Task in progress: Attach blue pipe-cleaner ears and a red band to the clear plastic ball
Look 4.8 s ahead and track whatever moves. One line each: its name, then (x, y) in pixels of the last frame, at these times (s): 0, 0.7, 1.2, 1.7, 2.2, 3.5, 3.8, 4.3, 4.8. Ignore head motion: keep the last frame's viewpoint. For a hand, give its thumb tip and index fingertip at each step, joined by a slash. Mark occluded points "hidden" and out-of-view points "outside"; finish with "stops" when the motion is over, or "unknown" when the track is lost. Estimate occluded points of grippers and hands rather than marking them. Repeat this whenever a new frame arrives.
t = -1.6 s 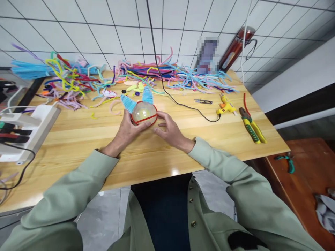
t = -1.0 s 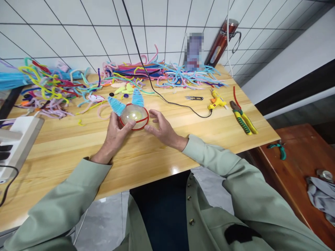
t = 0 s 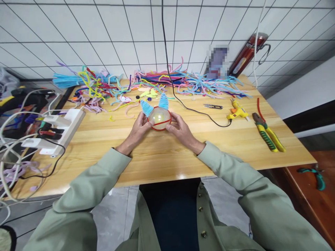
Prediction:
left hand: (155, 121)/(153, 113) (162, 132)/(151, 107) (164, 128)/(156, 109) (160, 121)/(157, 110) (160, 121)/(155, 113) (154, 118)/(153, 111) (150, 115)/(151, 109) (152, 115)/(150, 109) (158, 122)/(150, 108)

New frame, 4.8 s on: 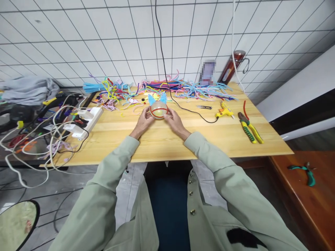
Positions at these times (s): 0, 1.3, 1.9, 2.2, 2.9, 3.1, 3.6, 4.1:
clear plastic ball with blue ears and red band: (159, 109) (152, 112) (147, 109) (148, 109) (151, 107) (161, 109) (164, 113) (164, 113)
yellow and green handled pliers: (250, 128) (245, 122) (267, 120) (205, 100) (164, 111) (172, 118) (163, 108) (163, 108)
left hand: (157, 116)/(153, 107) (153, 113)/(149, 108) (150, 110)/(145, 105) unknown
right hand: (162, 114)/(165, 107) (234, 122)/(240, 119) (263, 124)/(263, 126) (203, 107)/(206, 115) (169, 116)/(169, 115) (172, 117)/(171, 112) (166, 119)/(168, 108) (167, 119)/(166, 107)

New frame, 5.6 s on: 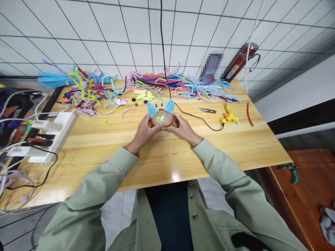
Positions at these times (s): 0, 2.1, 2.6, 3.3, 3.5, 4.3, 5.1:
right hand: (164, 129)/(166, 112) (170, 132)/(182, 139) (187, 116)/(188, 124) (189, 80)/(185, 82) (194, 72)/(193, 77) (201, 84)/(200, 87) (203, 65)/(203, 68)

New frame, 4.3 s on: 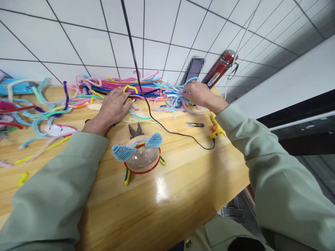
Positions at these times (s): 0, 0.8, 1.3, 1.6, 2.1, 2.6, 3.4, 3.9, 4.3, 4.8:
bent dark blue pipe cleaner: hidden (187, 75) (193, 58) (190, 64) (155, 76) stops
light blue pipe cleaner: hidden (184, 73) (190, 62) (186, 81) (184, 73) stops
right hand: (185, 94)/(183, 96) (185, 70)/(185, 74) (199, 42)/(192, 58) (191, 50)/(184, 58) (161, 91)/(157, 91) (163, 94)/(159, 95) (158, 96)/(160, 93) (160, 99)/(163, 97) (156, 92)/(161, 92) (160, 92)/(164, 94)

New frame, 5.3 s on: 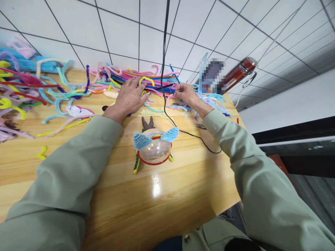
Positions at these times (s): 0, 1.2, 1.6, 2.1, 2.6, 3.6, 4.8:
long dark blue pipe cleaner: hidden hidden hidden (158, 84) (159, 86) (205, 79) (284, 166)
left hand: (148, 94)/(147, 82) (147, 94)/(146, 80) (148, 92)/(142, 81) (146, 93)/(140, 79) stops
right hand: (170, 94)/(176, 92) (171, 89)/(176, 93) (175, 90)/(178, 92) (173, 86)/(178, 91) (169, 91)/(176, 90) (231, 73)/(236, 72) outside

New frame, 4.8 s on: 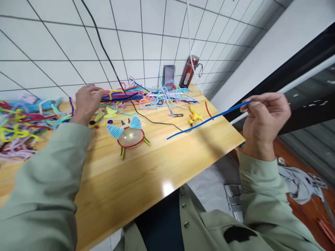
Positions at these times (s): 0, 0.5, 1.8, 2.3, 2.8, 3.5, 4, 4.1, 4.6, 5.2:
long dark blue pipe cleaner: (209, 119) (177, 179) (145, 181) (157, 171) (154, 170) (148, 164) (141, 170) (141, 170) (142, 171) (144, 171)
right hand: (250, 104)/(256, 103) (202, 149)/(204, 148) (132, 185)/(137, 180) (139, 178)/(143, 174) (140, 171)/(142, 165) (137, 162)/(137, 156) (131, 168)/(130, 158) (132, 168)/(128, 156) (131, 168)/(124, 159) (130, 168)/(130, 161)

